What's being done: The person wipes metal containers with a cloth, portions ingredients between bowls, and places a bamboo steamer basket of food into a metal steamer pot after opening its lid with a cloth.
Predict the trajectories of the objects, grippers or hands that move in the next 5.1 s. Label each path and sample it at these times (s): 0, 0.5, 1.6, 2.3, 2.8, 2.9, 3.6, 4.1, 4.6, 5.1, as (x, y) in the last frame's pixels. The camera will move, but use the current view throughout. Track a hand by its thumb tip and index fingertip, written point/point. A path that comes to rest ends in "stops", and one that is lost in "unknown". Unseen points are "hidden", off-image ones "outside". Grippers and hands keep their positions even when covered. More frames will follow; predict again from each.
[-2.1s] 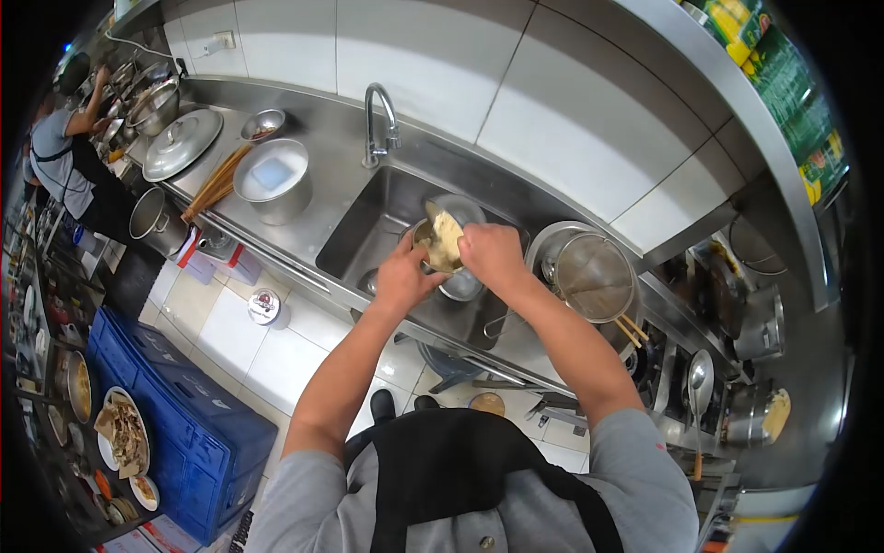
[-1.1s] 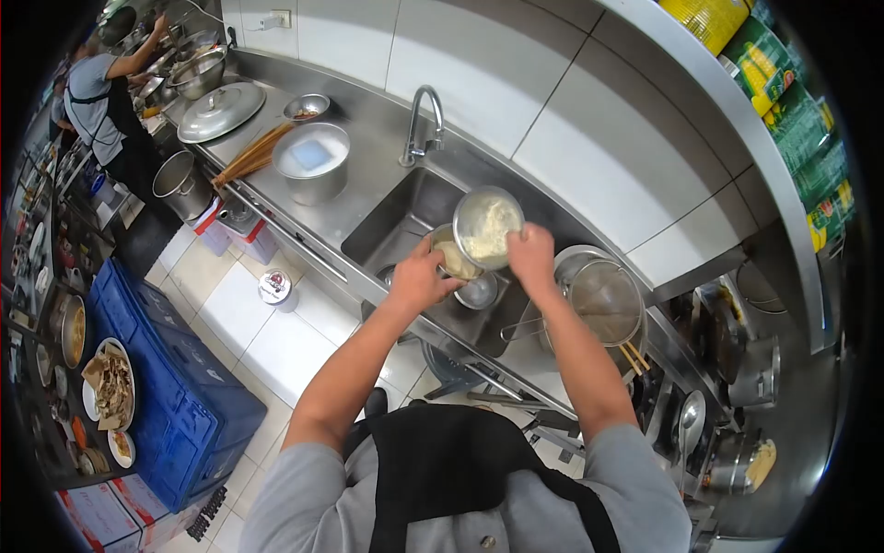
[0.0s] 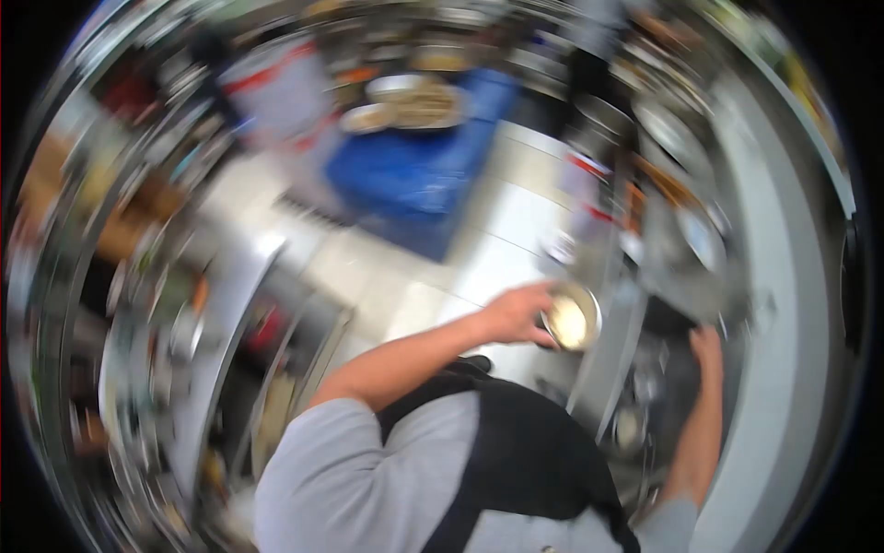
steel cup of pale yellow seasoning: (570, 317) (279, 450) (163, 434) (166, 433) (167, 433) (168, 434) (164, 507) outside (180, 526) (172, 528)
steel cup of bright white seasoning: hidden (172, 365) (157, 407) (145, 398) (148, 395) (148, 395) (126, 470) (163, 542) (148, 506) (150, 499)
steel cup of white granules: hidden (172, 375) (172, 375) (156, 371) (155, 372) (153, 374) (132, 460) (168, 548) (154, 512) (142, 494)
steel cup of off-white seasoning: hidden (157, 428) (157, 428) (155, 407) (153, 408) (154, 411) (151, 499) outside (178, 537) (157, 523)
steel cup of brown condiment: hidden (162, 495) (162, 495) (162, 495) (162, 495) (162, 495) (162, 495) (161, 495) (139, 475) (139, 467)
left hand: (551, 344)/(548, 317) (296, 475)/(282, 476) (150, 431)/(135, 417) (152, 418)/(152, 395) (156, 414)/(156, 402) (156, 414)/(156, 404) (145, 494)/(139, 482) outside (165, 525)/(160, 517) (159, 520)/(152, 508)
right hand: (693, 330)/(698, 333) (387, 369)/(395, 370) (173, 385)/(159, 370) (159, 376)/(147, 364) (170, 360)/(163, 345) (176, 355)/(171, 341) (154, 412)/(152, 409) (162, 499)/(162, 494) (138, 479)/(131, 471) (151, 488)/(144, 479)

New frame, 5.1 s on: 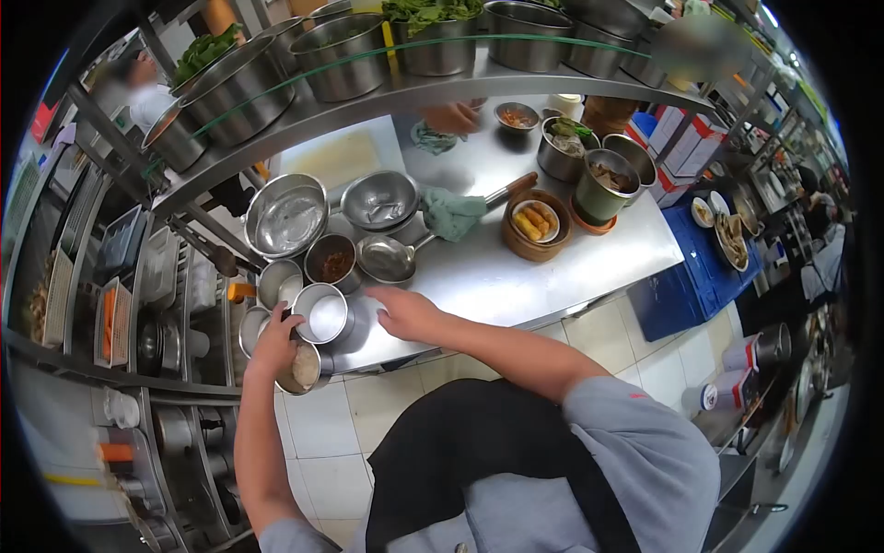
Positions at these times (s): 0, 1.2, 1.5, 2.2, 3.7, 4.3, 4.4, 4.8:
bamboo steamer basket of yellow rolls: (536, 224) (547, 229) (553, 226) (545, 229) (328, 546) outside outside outside
left hand: (292, 343)/(302, 322) (502, 243)/(499, 230) (524, 219)/(519, 220) (521, 214)/(513, 218) outside/(325, 552) outside outside outside
right hand: (380, 314)/(369, 292) (562, 232)/(566, 224) (557, 236)/(562, 222) (553, 239)/(562, 221) (387, 445)/(397, 442) (212, 510)/(213, 516) (200, 539)/(203, 542) unknown

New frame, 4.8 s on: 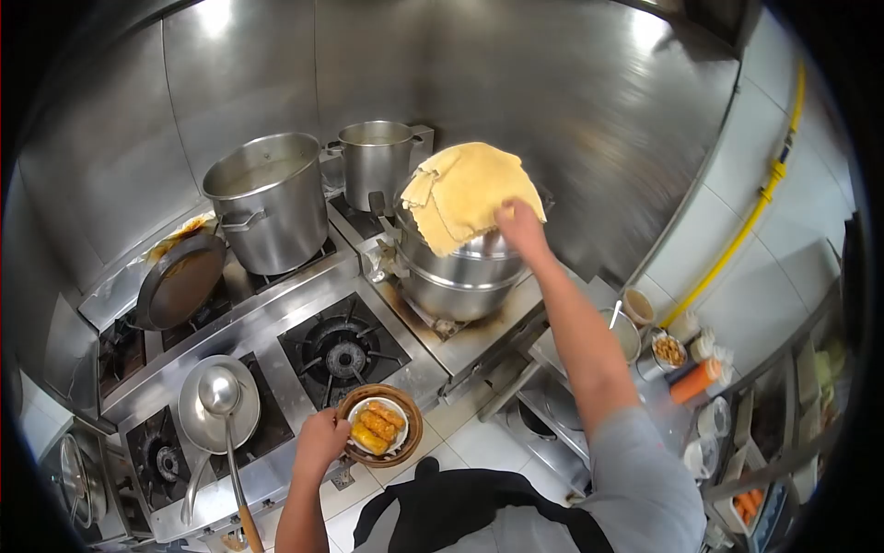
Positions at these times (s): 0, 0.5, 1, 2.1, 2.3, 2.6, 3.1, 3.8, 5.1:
bamboo steamer basket of yellow rolls: (377, 426) (364, 341) (464, 153) (439, 186) (457, 172) (457, 172) (451, 187) (463, 161) (396, 356)
steel steamer lid with yellow cloth: (470, 200) (474, 195) (563, 125) (502, 173) (494, 172) (516, 153) (571, 183) (564, 177) (580, 180)
left hand: (342, 423)/(337, 424) (312, 365)/(307, 373) (395, 164)/(388, 179) (417, 201)/(410, 203) (407, 172)/(402, 179) (412, 191)/(407, 198) (413, 202)/(412, 208) (418, 165)/(415, 177) (366, 360)/(360, 360)
right hand: (496, 210)/(506, 204) (488, 136)/(500, 138) (603, 80)/(600, 88) (529, 112)/(534, 114) (519, 111)/(525, 112) (549, 95)/(553, 100) (606, 127)/(609, 132) stops

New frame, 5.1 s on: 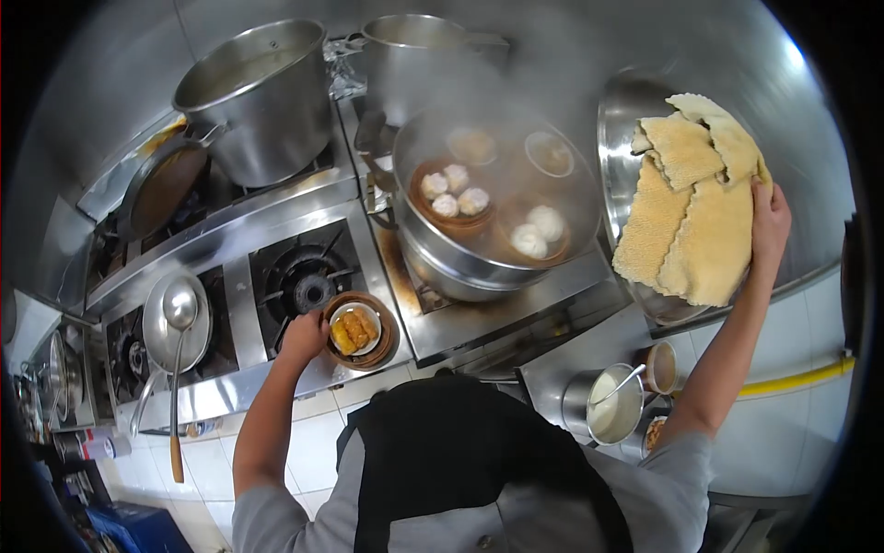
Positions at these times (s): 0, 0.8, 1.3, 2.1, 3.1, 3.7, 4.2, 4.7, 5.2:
bamboo steamer basket of yellow rolls: (358, 330) (355, 327) (355, 327) (355, 327) (359, 331) (488, 218) (519, 215) (542, 247) hidden
steel steamer lid with yellow cloth: (681, 202) (677, 195) (671, 195) (653, 162) (662, 195) (673, 186) (674, 184) (673, 188) (698, 203)
bamboo steamer basket with two white buns: (533, 234) (525, 214) (532, 194) (256, 398) (280, 362) stops
left hand: (325, 323)/(321, 317) (501, 179)/(486, 174) (509, 164)/(502, 159) (229, 395)/(228, 399) (324, 329)/(318, 327) (460, 172)/(449, 173) (500, 176)/(488, 180) (526, 208)/(522, 206) (493, 497)/(480, 463)
right hand: (755, 177)/(753, 178) (746, 177)/(744, 177) (743, 178)/(739, 176) (736, 154)/(732, 141) (744, 177)/(738, 176) (751, 177)/(745, 176) (749, 176)/(743, 178) (746, 168)/(741, 170) (754, 145)/(746, 142)

